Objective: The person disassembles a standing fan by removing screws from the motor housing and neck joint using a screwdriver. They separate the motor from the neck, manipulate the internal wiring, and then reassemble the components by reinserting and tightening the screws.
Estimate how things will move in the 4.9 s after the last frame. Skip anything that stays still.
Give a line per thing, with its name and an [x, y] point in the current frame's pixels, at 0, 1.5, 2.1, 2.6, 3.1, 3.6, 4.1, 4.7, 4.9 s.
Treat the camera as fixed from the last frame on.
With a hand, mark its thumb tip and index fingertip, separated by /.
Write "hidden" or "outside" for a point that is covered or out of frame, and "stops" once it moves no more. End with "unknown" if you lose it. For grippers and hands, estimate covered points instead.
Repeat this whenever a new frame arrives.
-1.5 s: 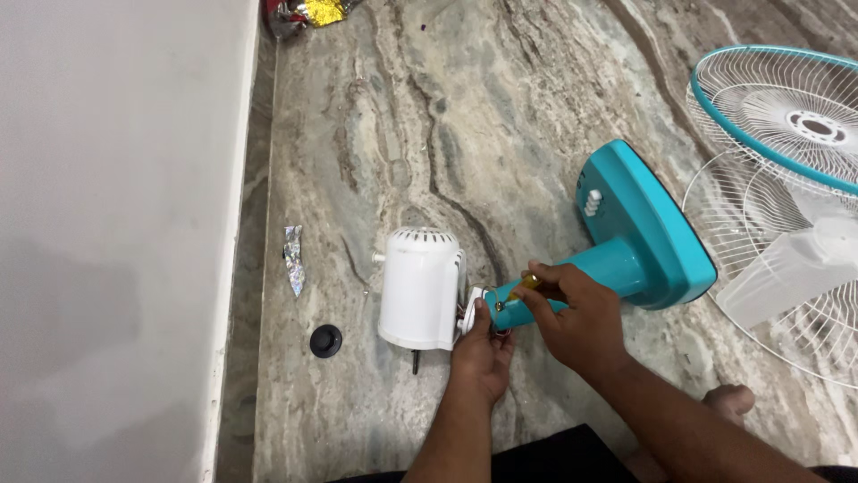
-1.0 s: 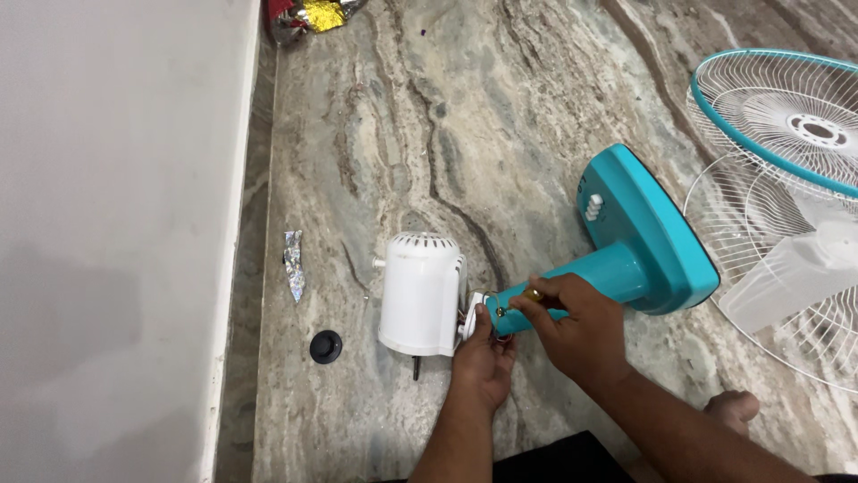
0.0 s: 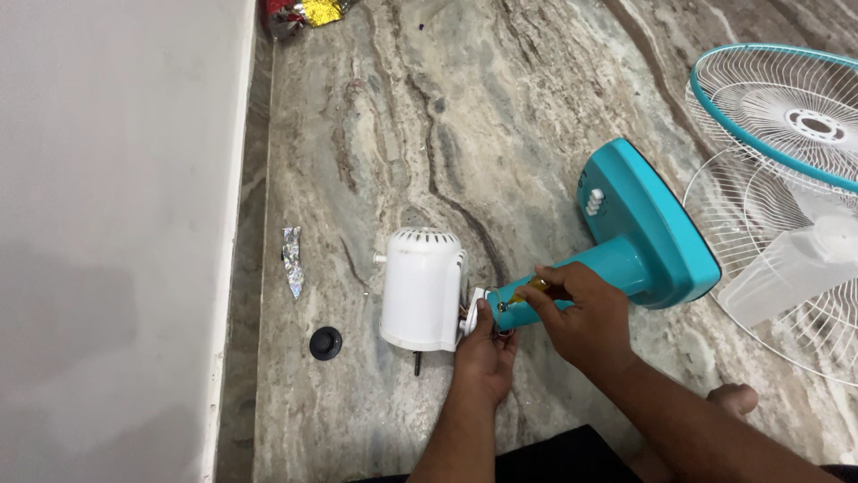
yellow-handled screwdriver: [527, 291] [522, 289] [511, 291] [519, 292] [518, 291] [517, 286] [508, 292] [519, 292] [521, 286]
right hand: [525, 291]/[541, 274] [521, 294]/[535, 277] [522, 298]/[517, 280] [519, 297]/[517, 277] [524, 293]/[518, 271] [526, 293]/[516, 265] [520, 308]/[519, 290] [528, 290]/[527, 271] [533, 287]/[528, 261]

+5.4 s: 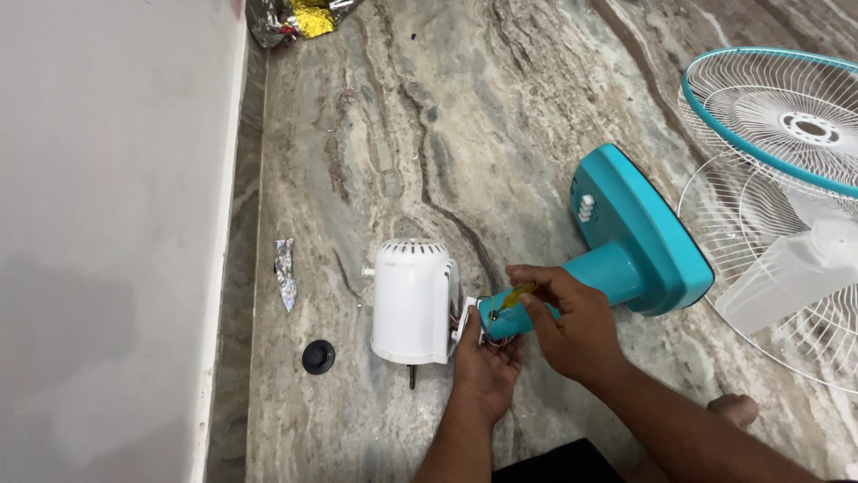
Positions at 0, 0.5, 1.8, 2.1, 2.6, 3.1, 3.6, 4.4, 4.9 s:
yellow-handled screwdriver: [513, 298] [515, 299] [505, 301] [503, 305] [499, 310] [507, 302] [496, 312] [501, 304] [504, 304]
left hand: [468, 310]/[498, 313] [468, 310]/[500, 315] [465, 308]/[492, 308] [468, 308]/[501, 311] [467, 305]/[497, 307] [464, 309]/[496, 308] [464, 304]/[492, 307] [463, 305]/[486, 305] [464, 303]/[482, 302]
right hand: [521, 300]/[516, 277] [516, 303]/[518, 278] [516, 308]/[506, 282] [500, 328]/[501, 307] [507, 318]/[501, 299] [518, 305]/[512, 285] [506, 316]/[497, 305] [511, 302]/[506, 279] [507, 308]/[502, 288]

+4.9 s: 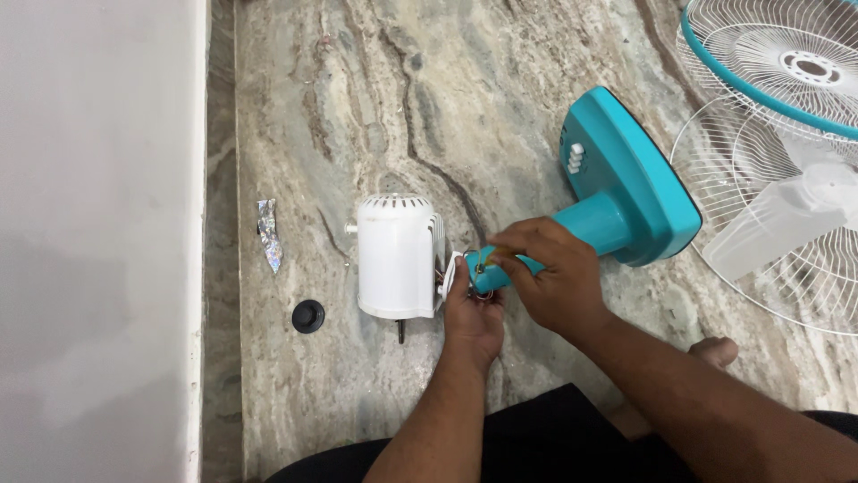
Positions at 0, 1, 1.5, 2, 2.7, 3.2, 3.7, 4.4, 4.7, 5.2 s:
long metal bolt: [480, 268] [481, 270] [480, 269] [480, 270] [480, 271] [480, 272] [481, 274] [529, 270] [534, 296] [543, 341]
left hand: [455, 261]/[474, 259] [456, 262]/[471, 258] [455, 264]/[475, 261] [455, 264]/[474, 262] [462, 261]/[485, 264] [464, 262]/[481, 261] [464, 263]/[485, 262] [448, 275]/[496, 282] [522, 311]/[521, 331] [456, 330]/[419, 317]
right hand: [498, 262]/[493, 241] [507, 256]/[499, 230] [498, 260]/[494, 237] [512, 257]/[497, 232] [512, 273]/[505, 250] [492, 289]/[486, 268] [482, 284]/[497, 252] [507, 281]/[512, 277] [549, 350]/[554, 350] [659, 211]/[664, 193]

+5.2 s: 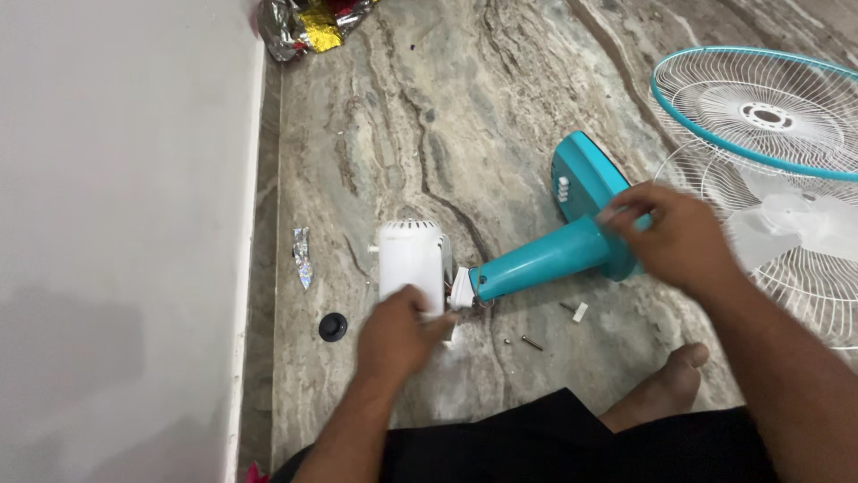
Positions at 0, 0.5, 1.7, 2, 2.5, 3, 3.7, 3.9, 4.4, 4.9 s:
white fan motor housing: [412, 268] [411, 273] [388, 283] [393, 275] [388, 279] [373, 284] [391, 273] [390, 272] [380, 268] [386, 274]
teal fan base with neck: [589, 231] [582, 230] [586, 203] [575, 223] [572, 227] [582, 201] [587, 171] [588, 166] [573, 174] [597, 200]
left hand: [452, 324]/[420, 315] [446, 323]/[366, 254] [416, 307]/[338, 276] [431, 306]/[352, 265] [442, 307]/[442, 278] [430, 298]/[423, 285] [426, 315]/[427, 291] [426, 312]/[426, 289] [423, 293]/[421, 272] [441, 294]/[435, 280]
right hand: [611, 223]/[617, 209] [597, 231]/[634, 215] [608, 214]/[640, 194] [597, 231]/[626, 205] [587, 240]/[621, 215] [599, 225]/[627, 208] [605, 214]/[641, 189] [602, 215]/[645, 185] [589, 233]/[633, 172] [603, 262]/[616, 226]

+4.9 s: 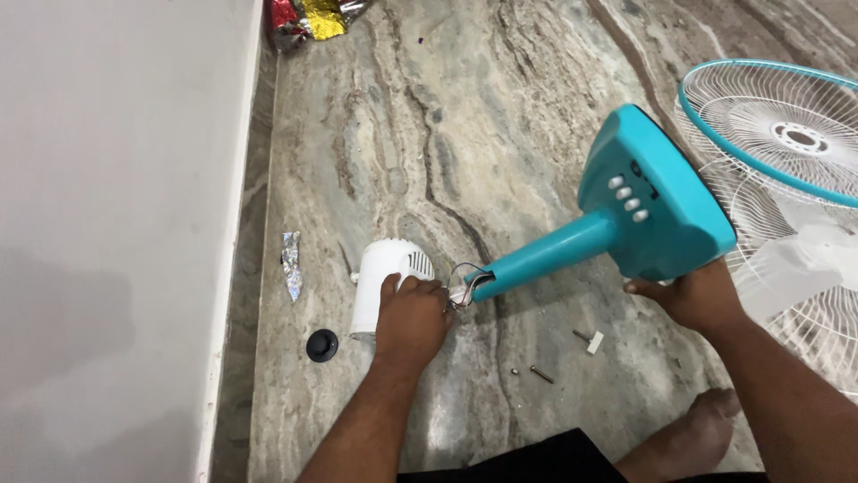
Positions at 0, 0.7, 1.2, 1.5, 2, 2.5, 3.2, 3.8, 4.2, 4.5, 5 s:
white fan motor housing: [389, 286] [380, 292] [375, 289] [375, 289] [370, 294] [364, 291] [357, 277] [356, 282] [357, 285] [371, 288] [379, 294]
teal fan base with neck: [623, 221] [592, 243] [600, 240] [601, 238] [594, 233] [579, 239] [570, 239] [577, 229] [582, 212] [590, 194] [585, 193]
left hand: [448, 315]/[442, 299] [438, 321]/[438, 323] [446, 315]/[453, 298] [454, 305]/[445, 300] [445, 299]/[431, 299] [439, 303]/[429, 275] [424, 296]/[352, 240] [400, 295]/[326, 243] [399, 300]/[333, 241] [403, 299]/[343, 242] [406, 304]/[354, 246]
right hand: [627, 291]/[643, 252] [637, 260]/[644, 271] [643, 278]/[652, 274] [646, 276]/[648, 271] [640, 275]/[646, 267] [622, 287]/[623, 279] [589, 281]/[617, 288] [599, 274]/[616, 285] [612, 269]/[631, 275] [633, 259]/[649, 255] [640, 242]/[634, 235]

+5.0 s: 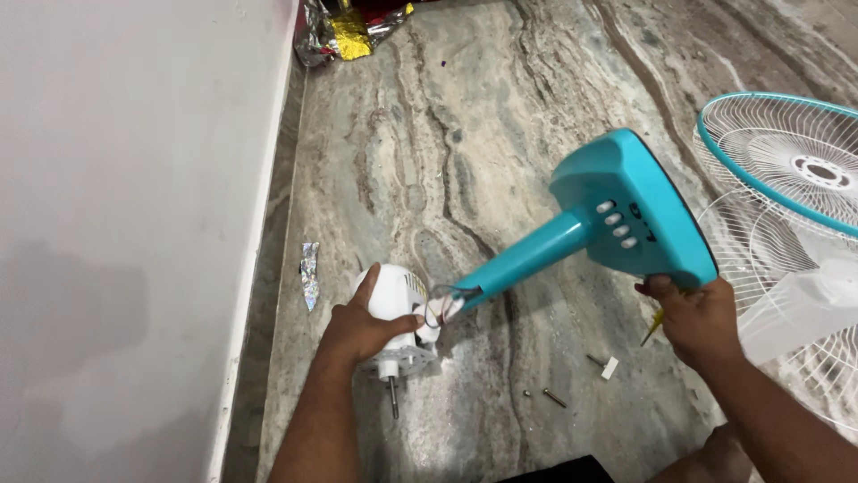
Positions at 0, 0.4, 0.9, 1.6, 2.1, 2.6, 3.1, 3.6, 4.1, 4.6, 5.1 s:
white fan motor housing: [395, 313] [398, 308] [398, 306] [382, 304] [386, 305] [390, 303] [393, 293] [404, 295] [397, 289] [400, 294] [392, 291]
teal fan base with neck: [601, 223] [566, 258] [590, 278] [598, 268] [582, 274] [582, 265] [588, 267] [597, 282] [589, 274] [593, 261] [626, 237]
left hand: [422, 324]/[372, 264] [429, 346]/[396, 266] [433, 336]/[393, 265] [419, 309]/[352, 266] [427, 312]/[365, 268] [410, 370]/[346, 293] [409, 332]/[352, 285] [409, 310]/[365, 280] [403, 305]/[358, 278] [399, 299]/[363, 285] [382, 301]/[370, 286]
right hand: [655, 274]/[649, 266] [632, 301]/[631, 286] [650, 349]/[654, 295] [631, 316]/[655, 317] [613, 317]/[640, 314] [603, 344]/[639, 269] [616, 332]/[630, 277] [611, 296]/[638, 280] [597, 334]/[620, 288] [612, 314]/[633, 300] [649, 292]/[673, 296]

